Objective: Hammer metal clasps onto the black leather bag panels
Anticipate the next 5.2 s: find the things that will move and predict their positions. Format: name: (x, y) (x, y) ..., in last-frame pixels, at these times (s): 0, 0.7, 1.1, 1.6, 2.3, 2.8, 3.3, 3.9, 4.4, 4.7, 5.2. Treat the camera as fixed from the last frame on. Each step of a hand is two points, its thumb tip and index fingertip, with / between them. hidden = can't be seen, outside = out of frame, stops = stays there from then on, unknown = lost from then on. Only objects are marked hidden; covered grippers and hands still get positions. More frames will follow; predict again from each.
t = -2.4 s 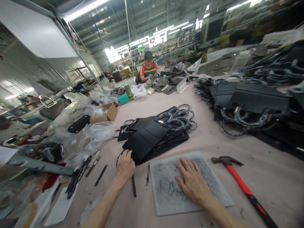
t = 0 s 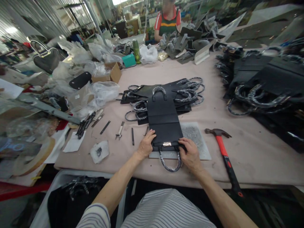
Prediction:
silver pronged punch tool: (120, 130) (120, 130) (120, 130) (120, 129) (136, 137) (147, 145) (146, 146) (149, 146) (153, 144) (151, 141) (154, 141)
left hand: (149, 140)/(157, 135) (149, 143)/(153, 132) (150, 143)/(153, 133) (120, 135)/(118, 135) (141, 140)/(139, 137) (153, 147)/(153, 146) (153, 147)/(152, 146) (154, 147)/(154, 147) (157, 146)/(158, 145) stops
right hand: (181, 147)/(178, 142) (170, 150)/(169, 144) (171, 152)/(170, 145) (171, 151)/(170, 145) (171, 151)/(170, 144) (171, 151)/(170, 144) (171, 151)/(170, 143) (171, 151)/(170, 143) (171, 151)/(170, 144) (186, 147)/(187, 138) (222, 157)/(225, 160)

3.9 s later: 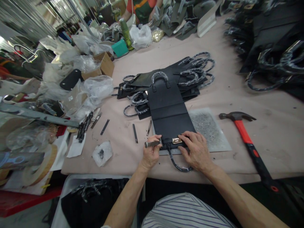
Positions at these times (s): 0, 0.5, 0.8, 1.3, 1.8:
red and black claw hammer: (249, 144) (249, 144) (249, 144) (252, 150) (226, 149)
silver pronged punch tool: (153, 144) (158, 140) (156, 137) (159, 137) (161, 136)
right hand: (181, 145)/(179, 137) (181, 146)/(179, 137) (199, 140)/(199, 129) (246, 146)/(250, 150) (214, 151)/(225, 156)

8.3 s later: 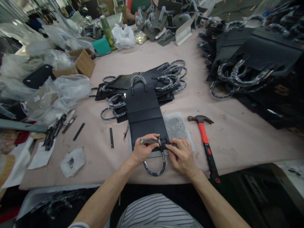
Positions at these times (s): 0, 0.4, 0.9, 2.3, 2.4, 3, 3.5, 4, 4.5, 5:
silver pronged punch tool: (150, 141) (150, 141) (151, 141) (155, 139) (154, 140) (155, 148) (154, 146) (152, 144) (154, 141) (161, 137)
left hand: (160, 144)/(157, 141) (159, 143)/(157, 141) (160, 143)/(158, 141) (160, 142)/(161, 141) (159, 143)/(161, 142) (160, 146)/(162, 146) (160, 145)/(161, 144) (160, 144)/(161, 143) (160, 142)/(161, 141) (162, 142)/(165, 140)
right hand: (171, 151)/(166, 147) (171, 150)/(167, 147) (171, 150)/(167, 147) (171, 150)/(167, 147) (171, 150)/(167, 146) (163, 135)/(164, 135) (162, 135)/(164, 135) (168, 136)/(166, 133) (180, 135)/(178, 131) (202, 146)/(207, 141)

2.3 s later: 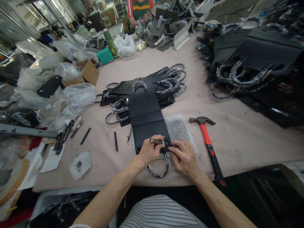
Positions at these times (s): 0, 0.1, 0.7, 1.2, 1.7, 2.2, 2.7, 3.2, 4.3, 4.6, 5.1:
red and black claw hammer: (209, 146) (209, 146) (209, 146) (209, 146) (209, 146) (209, 146) (209, 145) (210, 146) (211, 150) (214, 150) (231, 167)
silver pronged punch tool: (157, 141) (156, 142) (157, 150) (156, 148) (155, 146) (156, 143) (162, 140) (157, 141) (163, 139) (163, 138) (164, 136)
right hand: (173, 152)/(169, 149) (174, 152)/(169, 148) (165, 137)/(166, 137) (164, 137)/(166, 137) (169, 138)/(168, 136) (181, 136)/(180, 133) (205, 148)/(210, 142) (206, 147)/(209, 143) (203, 145)/(205, 147) (206, 142)/(207, 148) (217, 158)/(223, 171)

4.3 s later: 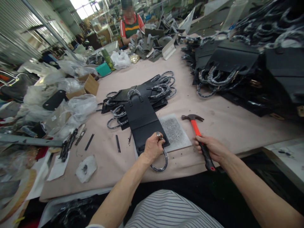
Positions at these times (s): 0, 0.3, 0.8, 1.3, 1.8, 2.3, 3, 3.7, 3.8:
red and black claw hammer: (201, 141) (202, 139) (203, 141) (207, 149) (202, 151) (205, 150) (203, 142) (205, 145) (209, 142)
silver pronged punch tool: (160, 136) (160, 134) (160, 132) (159, 130) (156, 130) (159, 133) (162, 137) stops
right hand: (195, 138)/(196, 140) (195, 134)/(197, 139) (196, 139)/(203, 150) (200, 148)/(207, 159) (196, 151)/(203, 162) (197, 151)/(204, 158) (199, 146)/(210, 151) (200, 148)/(211, 154) (201, 147)/(212, 153)

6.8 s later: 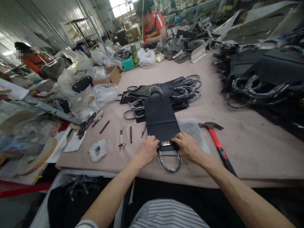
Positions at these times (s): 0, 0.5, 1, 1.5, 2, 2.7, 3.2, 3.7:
dark flat metal chisel: (131, 134) (131, 134) (131, 134) (131, 134) (131, 134) (136, 135) (143, 134) (152, 136)
left hand: (157, 146)/(158, 146) (158, 146)/(158, 148) (153, 151)/(160, 149) (126, 134)/(127, 133) (133, 132)/(132, 134) (137, 137)/(134, 138) (145, 134)/(143, 136) (156, 138)/(155, 137)
right hand: (178, 143)/(171, 142) (180, 144)/(175, 145) (185, 148)/(175, 147) (175, 144)/(173, 140) (175, 143)/(173, 140) stops

